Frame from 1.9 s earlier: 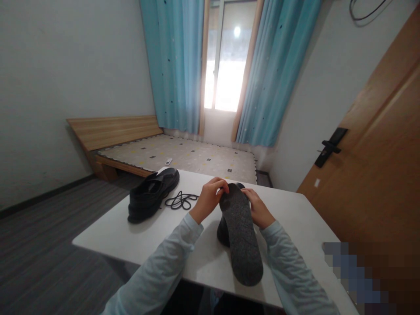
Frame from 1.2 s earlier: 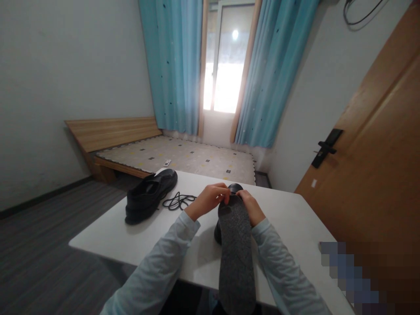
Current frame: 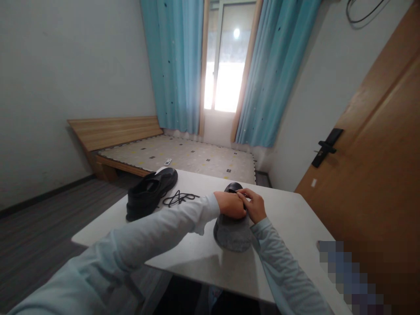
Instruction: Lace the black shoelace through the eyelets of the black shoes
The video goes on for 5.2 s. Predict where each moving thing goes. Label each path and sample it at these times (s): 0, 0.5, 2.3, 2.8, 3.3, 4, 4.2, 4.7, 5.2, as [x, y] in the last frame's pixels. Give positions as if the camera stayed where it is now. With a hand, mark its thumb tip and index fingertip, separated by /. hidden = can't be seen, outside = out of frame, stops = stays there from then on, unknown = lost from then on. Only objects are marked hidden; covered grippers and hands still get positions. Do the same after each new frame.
left hand: [240, 212]/[236, 215] [256, 200]/[256, 195] [250, 195]/[258, 191] unknown

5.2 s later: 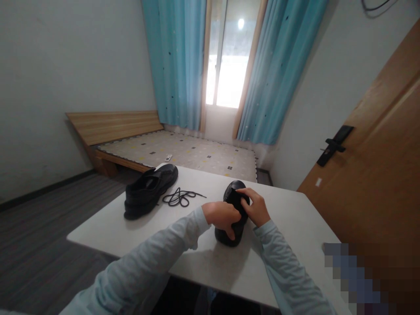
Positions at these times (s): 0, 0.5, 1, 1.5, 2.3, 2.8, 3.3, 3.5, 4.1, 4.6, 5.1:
black shoelace: [180, 198] [180, 198] [180, 198] [175, 197] [186, 196] [190, 198] [189, 198] [189, 198] stops
left hand: [235, 241]/[231, 224] [237, 240]/[233, 224] [236, 195]/[237, 198] [205, 194]/[207, 190] [221, 188]/[223, 186] [228, 193]/[230, 193] [225, 192]/[226, 192] [225, 193]/[226, 193] [226, 193]/[227, 191] [226, 192]/[228, 190] [227, 192]/[231, 191]
right hand: [243, 199]/[235, 192] [245, 200]/[232, 194] [242, 203]/[232, 199] [242, 202]/[233, 203] [242, 203]/[241, 211] [236, 196]/[236, 190] [236, 200]/[232, 191] [236, 200]/[231, 193] [237, 192]/[230, 196] [233, 196]/[229, 193] [234, 194]/[233, 193]

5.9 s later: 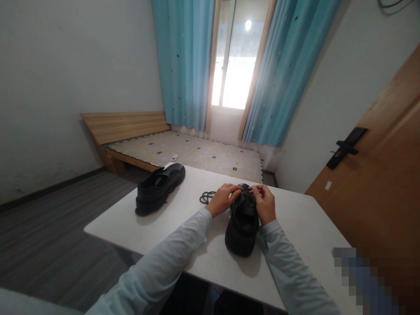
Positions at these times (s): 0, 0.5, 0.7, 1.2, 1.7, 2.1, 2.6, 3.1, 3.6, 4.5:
black shoelace: [209, 198] [212, 198] [212, 199] [212, 200] [212, 200] [212, 200] [212, 200] [222, 196] [227, 194] [209, 198]
left hand: [241, 192]/[244, 191] [254, 185]/[255, 187] [254, 188]/[255, 190] [255, 196]/[257, 196] [254, 197]/[256, 198] [254, 197]/[257, 194] [255, 196]/[256, 192] [235, 189]/[232, 188] [213, 216]/[216, 208] [254, 187]/[253, 184]
right hand: [254, 187]/[252, 189] [254, 187]/[257, 188] [253, 195]/[255, 192] [263, 199]/[261, 192] [263, 198]/[262, 192] [258, 194]/[260, 195] [255, 198]/[260, 200] [264, 189]/[267, 192] [263, 188]/[267, 191] [264, 185]/[264, 186]

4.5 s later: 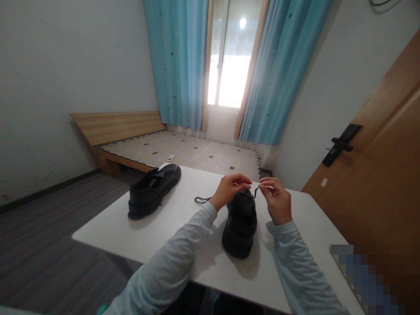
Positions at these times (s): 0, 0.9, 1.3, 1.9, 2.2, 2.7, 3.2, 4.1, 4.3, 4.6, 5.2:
black shoelace: [205, 199] [205, 200] [247, 185] [245, 167] [251, 146] [273, 144] [251, 150] [216, 184] [214, 189] [219, 184] [222, 197]
left hand: [251, 187]/[250, 184] [254, 188]/[253, 178] [249, 177]/[251, 175] [247, 127]/[249, 124] [258, 80]/[262, 76] [316, 35]/[327, 47] [262, 87]/[268, 79] [204, 156]/[206, 154] [204, 166]/[204, 165] [216, 157]/[214, 156] [224, 186]/[226, 184]
right hand: [261, 185]/[261, 186] [250, 191]/[250, 185] [239, 203]/[242, 190] [239, 203]/[246, 188] [239, 203]/[247, 188] [246, 197]/[244, 191] [252, 189]/[246, 191] [244, 195]/[243, 194] [239, 199]/[239, 198] stops

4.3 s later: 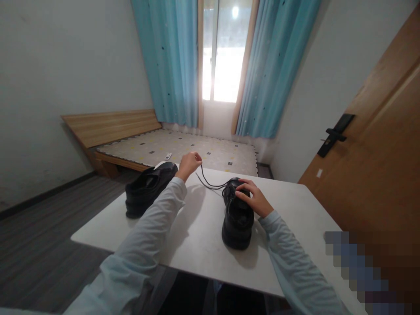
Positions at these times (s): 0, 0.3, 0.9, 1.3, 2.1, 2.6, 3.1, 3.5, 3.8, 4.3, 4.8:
black shoelace: [212, 185] [216, 179] [220, 191] [217, 192] [215, 194] [215, 194] [216, 194] [216, 195] [217, 196] [219, 190] [230, 178]
left hand: [201, 162]/[201, 161] [212, 152]/[210, 151] [221, 181]/[223, 178] [223, 184]/[224, 181] [226, 187]/[228, 187] [227, 189]/[227, 185] [227, 186]/[233, 183] [227, 187]/[234, 184] [229, 186]/[233, 178] [224, 182]/[224, 182] [222, 176]/[224, 175]
right hand: [236, 193]/[236, 191] [235, 194]/[235, 192] [234, 193]/[234, 191] [234, 193]/[233, 190] [233, 192]/[232, 189] [237, 188]/[231, 187] [234, 193]/[231, 189] [234, 191]/[232, 190] [238, 187]/[236, 189] [248, 181]/[246, 182] [261, 173]/[261, 176]

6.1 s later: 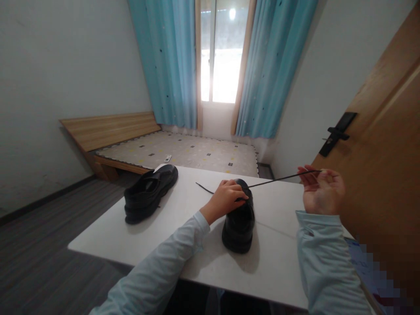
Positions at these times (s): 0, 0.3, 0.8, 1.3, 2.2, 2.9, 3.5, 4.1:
black shoelace: [259, 185] [258, 187] [254, 190] [250, 195] [250, 195] [250, 195] [244, 191] [228, 186]
left hand: [244, 203]/[247, 200] [245, 203]/[246, 201] [245, 203]/[246, 201] [245, 203]/[246, 201] [245, 203]/[248, 199] [245, 199]/[245, 197] [236, 179]/[236, 181] [219, 165]/[218, 169]
right hand: [322, 169]/[325, 170] [322, 169]/[328, 170] [261, 184]/[260, 186] [249, 191]/[253, 195] [250, 195]/[251, 197] [248, 196]/[250, 195] [244, 202]/[243, 188] [245, 203]/[245, 189]

